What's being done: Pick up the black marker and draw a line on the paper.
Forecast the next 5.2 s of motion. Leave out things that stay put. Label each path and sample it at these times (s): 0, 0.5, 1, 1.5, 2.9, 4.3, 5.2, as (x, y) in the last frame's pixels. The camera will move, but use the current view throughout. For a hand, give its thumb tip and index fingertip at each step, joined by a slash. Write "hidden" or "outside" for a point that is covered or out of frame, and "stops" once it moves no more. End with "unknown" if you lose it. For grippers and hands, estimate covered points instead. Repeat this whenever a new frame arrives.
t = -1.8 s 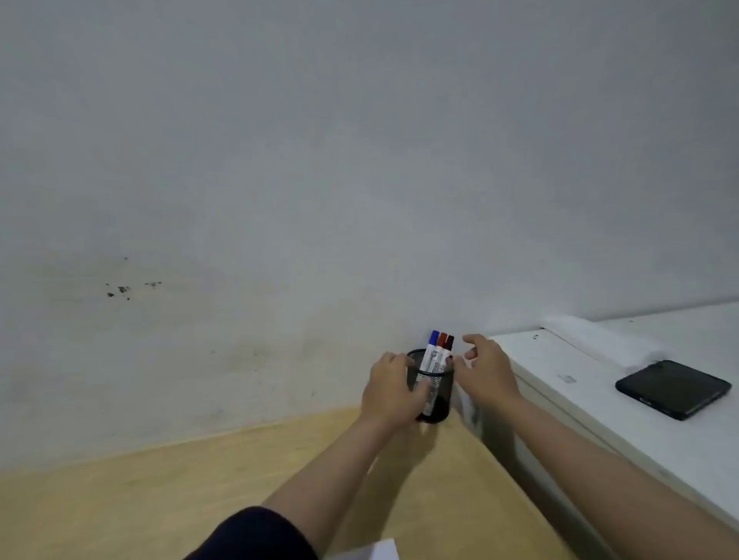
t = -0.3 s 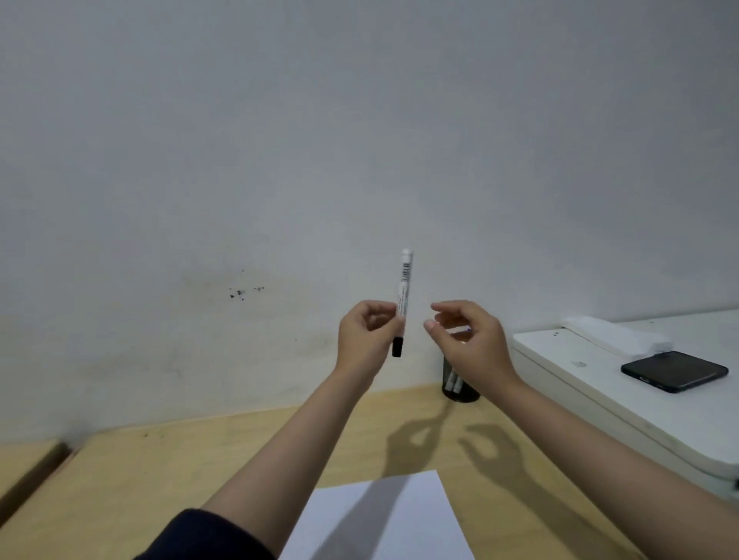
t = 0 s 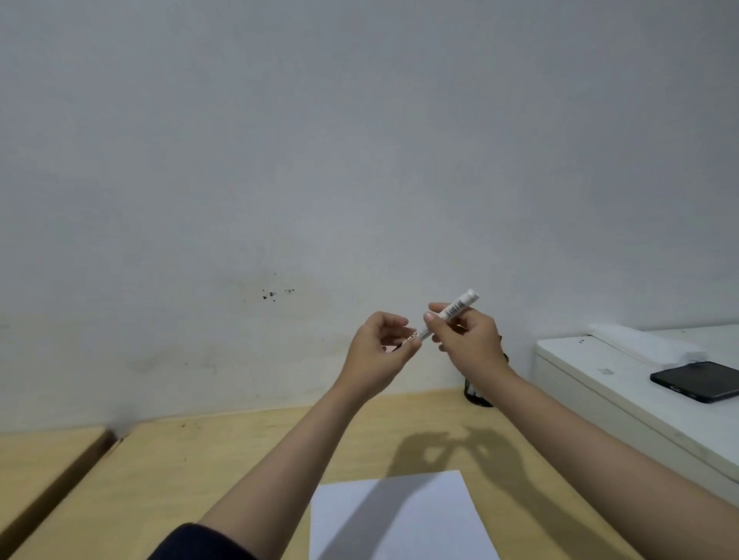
black marker: (445, 316) (445, 322) (442, 347) (438, 386) (350, 469) (406, 426) (424, 427)
black marker cap: (416, 348) (403, 349) (387, 375) (350, 437) (343, 443) (348, 444) (365, 420)
left hand: (420, 340)/(410, 328) (400, 350)/(408, 351) (381, 371)/(392, 381) (345, 439)/(353, 438) (320, 517)/(314, 502) (346, 448)/(357, 435) (365, 419)/(367, 414)
right hand: (428, 313)/(428, 307) (408, 335)/(408, 336) (407, 361)/(402, 361) (406, 395)/(398, 388) (323, 482)/(318, 481) (377, 415)/(376, 411) (380, 422)/(381, 419)

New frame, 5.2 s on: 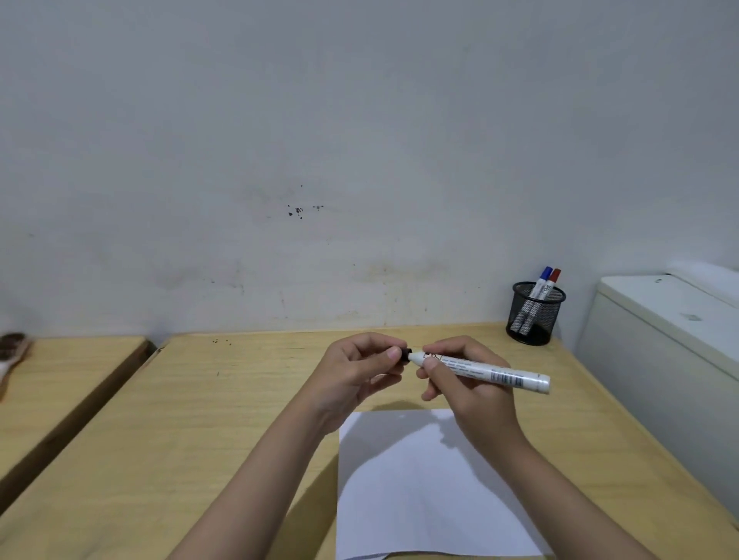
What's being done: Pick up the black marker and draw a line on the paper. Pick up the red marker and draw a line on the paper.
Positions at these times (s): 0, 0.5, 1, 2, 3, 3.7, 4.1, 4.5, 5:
black marker: (478, 371) (477, 369) (424, 338) (567, 268) (545, 303) stops
black marker cap: (404, 356) (397, 356) (381, 312) (586, 240) (561, 276) stops
red marker: (539, 303) (539, 303) (539, 303) (539, 303) (538, 286) (535, 267) (522, 277) (513, 295) (516, 322)
red marker cap: (555, 275) (555, 275) (555, 275) (555, 275) (542, 262) (492, 283) (442, 303) (437, 326) (375, 352)
left hand: (405, 355)/(407, 349) (393, 358)/(401, 353) (395, 313)/(392, 308) (538, 289)/(524, 284) (530, 277)/(523, 287) (504, 283)/(513, 274) (449, 314)/(451, 303) (432, 331)/(439, 330) (382, 358)/(383, 353)
right hand: (422, 360)/(425, 356) (412, 365)/(414, 354) (421, 347)/(430, 339) (573, 254)/(584, 228) (534, 267)/(536, 260) (520, 259)/(522, 248) (470, 285)/(466, 264) (446, 319)/(446, 320) (456, 332)/(446, 332)

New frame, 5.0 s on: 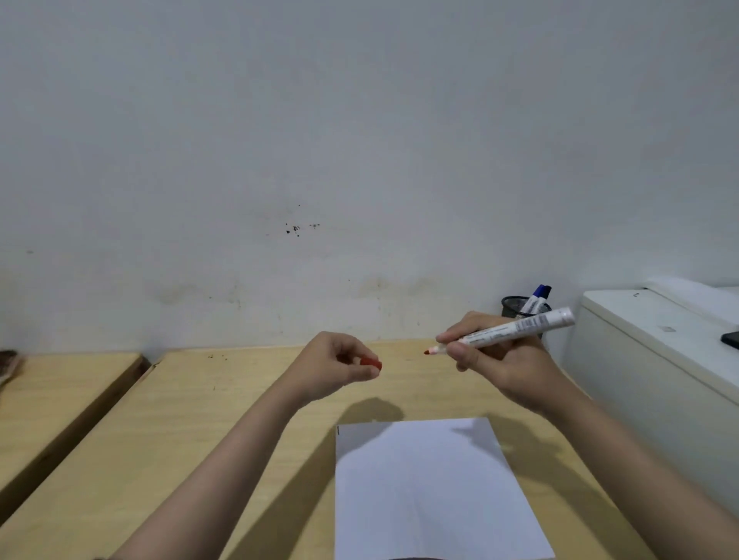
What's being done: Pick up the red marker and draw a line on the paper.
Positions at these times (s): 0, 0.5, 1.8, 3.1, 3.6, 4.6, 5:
red marker: (501, 333) (484, 365) (379, 419) (427, 379) (461, 375) (464, 376) (438, 371)
red marker cap: (371, 364) (359, 396) (356, 397) (358, 400) (383, 371) (404, 362) (407, 353)
left hand: (377, 370)/(379, 365) (360, 408)/(362, 407) (347, 457)/(338, 435) (353, 400)/(367, 384) (376, 369)/(384, 367) (399, 357)/(403, 364) (412, 349)/(413, 356)
right hand: (447, 342)/(438, 343) (438, 377)/(435, 373) (349, 424)/(347, 420) (393, 371)/(389, 366) (420, 368)/(414, 360) (423, 365)/(413, 355) (446, 359)/(450, 339)

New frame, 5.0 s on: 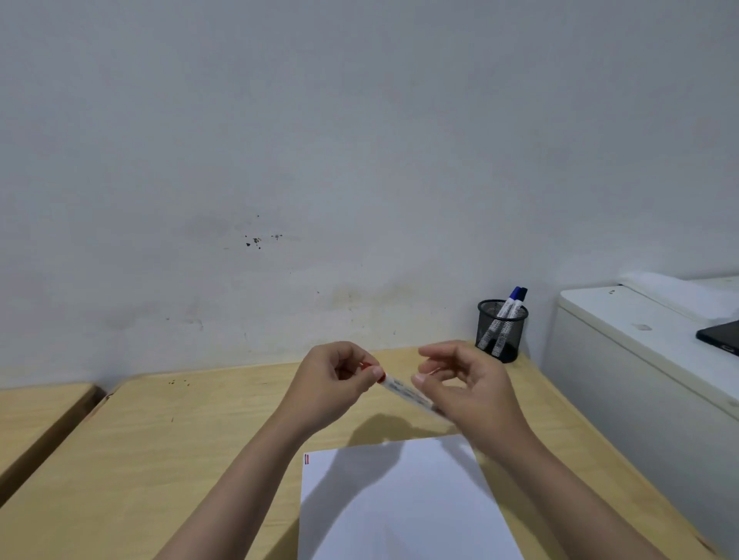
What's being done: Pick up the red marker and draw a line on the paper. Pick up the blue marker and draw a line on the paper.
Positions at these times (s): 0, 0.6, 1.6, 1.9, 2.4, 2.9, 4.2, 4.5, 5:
red marker: (406, 393) (540, 273) (508, 319) stops
red marker cap: (374, 373) (560, 247) (518, 291) stops
blue marker: (498, 320) (498, 320) (500, 305) (498, 294) (471, 280) (455, 331) (450, 386) (434, 398) (356, 425)
blue marker cap: (515, 293) (515, 293) (510, 285) (504, 272) (481, 310) (393, 359) (313, 421) (304, 412) (304, 412)
left hand: (380, 367)/(381, 375) (485, 308)/(475, 301) (507, 310)/(486, 302) (497, 303)/(488, 308) (478, 288)/(486, 291) (409, 366)/(404, 356) (310, 426)/(324, 410) (304, 432)/(302, 406) (313, 474)/(302, 457)
right hand: (415, 378)/(419, 356) (545, 267)/(563, 238) (505, 288)/(512, 282) (500, 278)/(503, 271) (492, 321)/(497, 294) (444, 315)/(445, 296) (401, 392)/(395, 384) (389, 405)/(384, 395) (321, 435)/(317, 433)

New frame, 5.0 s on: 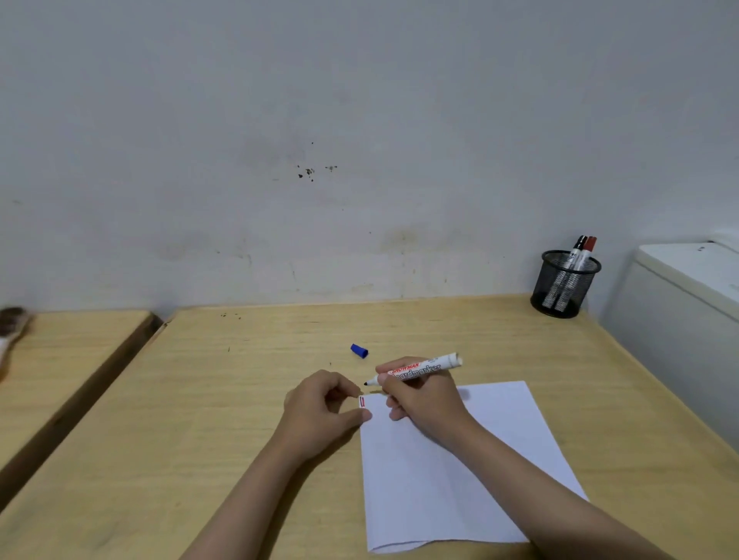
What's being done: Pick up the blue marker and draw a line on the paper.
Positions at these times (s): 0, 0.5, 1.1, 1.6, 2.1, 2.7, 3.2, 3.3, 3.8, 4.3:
blue marker: (416, 371) (414, 385) (410, 383) (435, 367) (466, 335) (483, 331) (501, 329) (481, 309) (499, 319) (658, 219)
blue marker cap: (359, 351) (359, 351) (359, 351) (360, 350) (382, 328) (412, 336) (420, 329) (414, 316) (482, 294) (703, 177)
left hand: (373, 414)/(359, 397) (375, 418)/(370, 404) (369, 412)/(364, 398) (353, 362)/(355, 346) (380, 337)/(380, 329) (412, 345)/(415, 333) (421, 332)/(420, 323) (415, 321)/(419, 311) (478, 301)/(486, 280) (566, 260)/(554, 251)
right hand: (380, 377)/(376, 376) (384, 394)/(382, 391) (380, 395)/(378, 397) (402, 367)/(393, 365) (427, 327)/(421, 322) (434, 333)/(427, 328) (455, 329)/(435, 321) (446, 329)/(430, 350) (490, 333)/(488, 284) (658, 202)/(703, 161)

